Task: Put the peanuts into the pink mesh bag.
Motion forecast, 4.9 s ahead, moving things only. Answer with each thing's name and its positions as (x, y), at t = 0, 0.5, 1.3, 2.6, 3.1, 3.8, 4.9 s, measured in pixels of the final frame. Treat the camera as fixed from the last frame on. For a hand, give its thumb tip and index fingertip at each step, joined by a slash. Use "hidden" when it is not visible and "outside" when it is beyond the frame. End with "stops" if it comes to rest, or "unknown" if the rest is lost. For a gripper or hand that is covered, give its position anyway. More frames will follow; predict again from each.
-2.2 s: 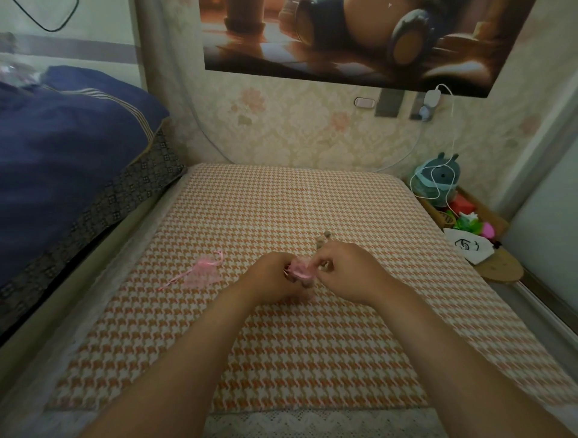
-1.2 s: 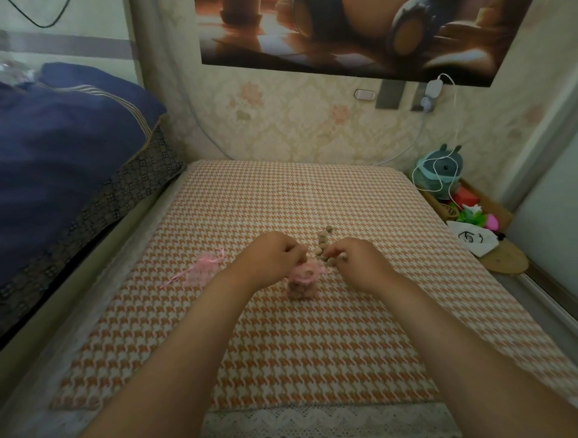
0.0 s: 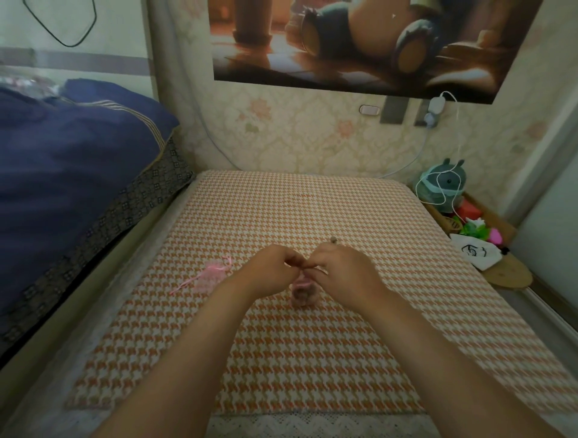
pink mesh drawstring bag: (304, 289) (305, 283) (304, 287) (300, 286) (298, 315) (292, 299) (284, 309)
left hand: (297, 270)/(310, 267) (308, 299)/(307, 264) (304, 289)/(304, 270) (265, 265)/(270, 281) (282, 288)/(283, 305) (263, 276)/(274, 296) (288, 270)/(294, 295)
right hand: (303, 267)/(299, 265) (307, 276)/(299, 270) (313, 271)/(306, 256) (339, 278)/(337, 291) (330, 288)/(327, 298) (334, 296)/(331, 306) (287, 284)/(284, 282)

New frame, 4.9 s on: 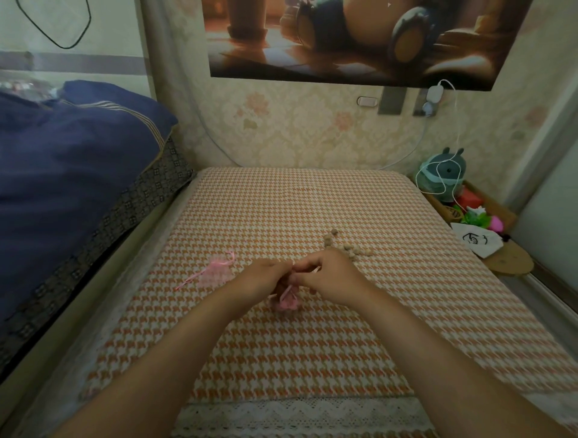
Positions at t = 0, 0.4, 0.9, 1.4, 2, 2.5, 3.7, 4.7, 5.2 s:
pink mesh drawstring bag: (287, 300) (286, 299) (286, 299) (284, 285) (274, 289) (271, 289) (273, 291) (264, 296) (278, 300)
left hand: (290, 262)/(297, 286) (290, 272)/(292, 279) (288, 282)/(292, 278) (283, 286)/(272, 279) (273, 280)/(256, 293) (270, 274)/(261, 286) (264, 270)/(268, 265) (253, 279)/(257, 289) (271, 273)/(269, 270)
right hand: (290, 276)/(286, 274) (303, 263)/(301, 265) (297, 280)/(293, 276) (304, 277)/(305, 288) (283, 280)/(284, 282) (278, 284)/(282, 288) (278, 279)/(275, 285) (274, 281)/(277, 289) (278, 281)/(277, 283)

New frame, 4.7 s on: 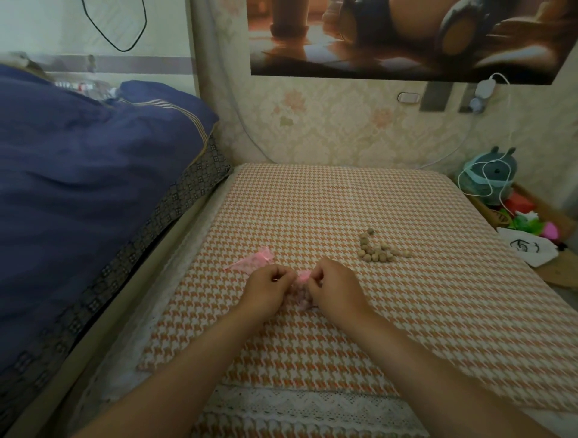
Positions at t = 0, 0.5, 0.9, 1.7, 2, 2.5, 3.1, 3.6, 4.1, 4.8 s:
pink mesh drawstring bag: (302, 290) (316, 294) (322, 294) (328, 295) (331, 297) (332, 303) (337, 307) (340, 310) (342, 312) (342, 320)
left hand: (292, 272)/(295, 282) (309, 268)/(308, 264) (315, 270)/(313, 263) (318, 278)/(319, 275) (323, 274)/(320, 270) (328, 281)/(323, 269) (334, 286)/(328, 277) (337, 287)/(342, 276) (335, 288)/(340, 288) (337, 299)/(335, 300)
right hand: (312, 276)/(316, 284) (316, 275)/(315, 278) (321, 276)/(314, 261) (335, 274)/(329, 270) (332, 275)/(323, 272) (328, 282)/(313, 265) (331, 279)/(334, 284) (338, 285)/(352, 300) (336, 289)/(346, 300) (339, 292)/(338, 305)

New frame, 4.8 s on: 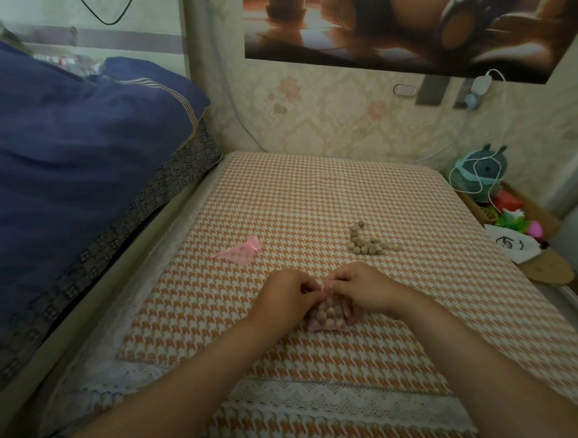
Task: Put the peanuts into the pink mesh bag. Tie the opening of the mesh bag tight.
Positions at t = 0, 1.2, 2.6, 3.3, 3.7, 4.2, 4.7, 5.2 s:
pink mesh drawstring bag: (329, 312) (321, 276) (321, 281) (285, 280) (261, 284) (259, 270) (246, 267) (246, 267)
pink mesh drawstring bag: (241, 251) (241, 251) (241, 251) (241, 251) (239, 252) (226, 233) (265, 242) (338, 275)
left hand: (324, 291)/(322, 292) (320, 274)/(320, 283) (302, 270)/(297, 277) (285, 273)/(282, 266) (224, 254)/(236, 243) (219, 239)/(223, 232) (249, 247)/(255, 245) (338, 276)/(337, 252)
right hand: (326, 284)/(325, 297) (327, 268)/(327, 274) (338, 268)/(346, 282) (290, 275)/(281, 272) (261, 265)/(262, 267) (244, 284)/(254, 267) (278, 258)/(278, 237) (338, 268)/(341, 253)

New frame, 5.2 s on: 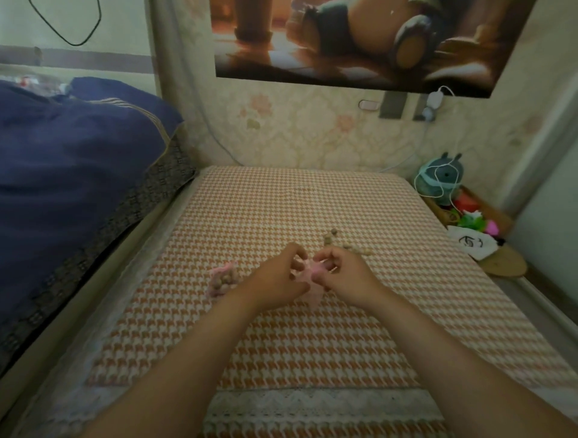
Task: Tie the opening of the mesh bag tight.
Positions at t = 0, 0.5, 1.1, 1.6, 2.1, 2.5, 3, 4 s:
pink mesh drawstring bag: (312, 282) (322, 284) (312, 291) (317, 298) (313, 303) (305, 319) stops
pile of peanuts: (340, 244) (340, 244) (340, 244) (340, 244) (340, 244) (340, 244) (340, 244) (335, 255)
left hand: (312, 283)/(310, 260) (315, 271)/(316, 266) (311, 268)/(313, 271) (310, 270)/(312, 272) (313, 283)/(318, 283) (303, 291)/(305, 289) (337, 258)/(321, 230) (335, 270)/(326, 257)
right hand: (312, 275)/(314, 260) (316, 272)/(320, 272) (319, 280)/(323, 279) (319, 274)/(315, 277) (315, 295)/(317, 292) (316, 299)/(308, 281) (361, 263)/(363, 239) (337, 267)/(331, 266)

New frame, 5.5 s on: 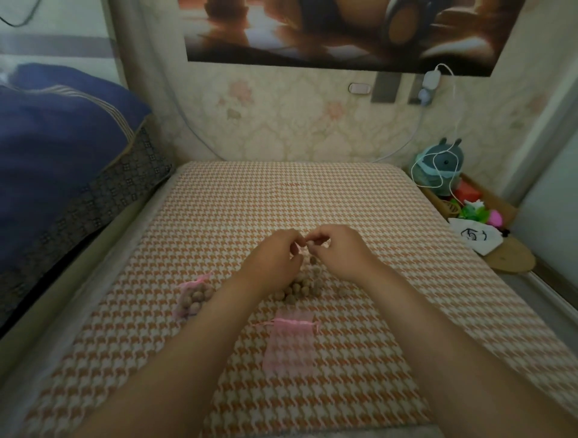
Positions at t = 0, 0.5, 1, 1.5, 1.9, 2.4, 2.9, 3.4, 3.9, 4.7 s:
pink mesh drawstring bag: (290, 342) (293, 342) (278, 351) (281, 338) (286, 314) (280, 309) (280, 312) (278, 308) (277, 300) (275, 299)
single peanut: (313, 260) (313, 260) (313, 260) (313, 260) (313, 260) (313, 260) (310, 259) (306, 259) (303, 258) (273, 252)
left hand: (300, 252)/(305, 244) (290, 340)/(276, 307) (286, 341)/(300, 311) (276, 278)/(274, 304) (286, 283)/(293, 282) (272, 279)/(276, 288) (279, 289)/(289, 282) (268, 278)/(282, 277) (267, 276)/(283, 271) (263, 281)/(280, 270)
right hand: (310, 242)/(304, 239) (302, 314)/(297, 311) (294, 319)/(288, 310) (287, 304)/(276, 293) (282, 286)/(283, 277) (342, 286)/(334, 272) (300, 267)/(298, 257) (294, 261)/(287, 258) (325, 271)/(299, 254) (273, 255)/(273, 247)

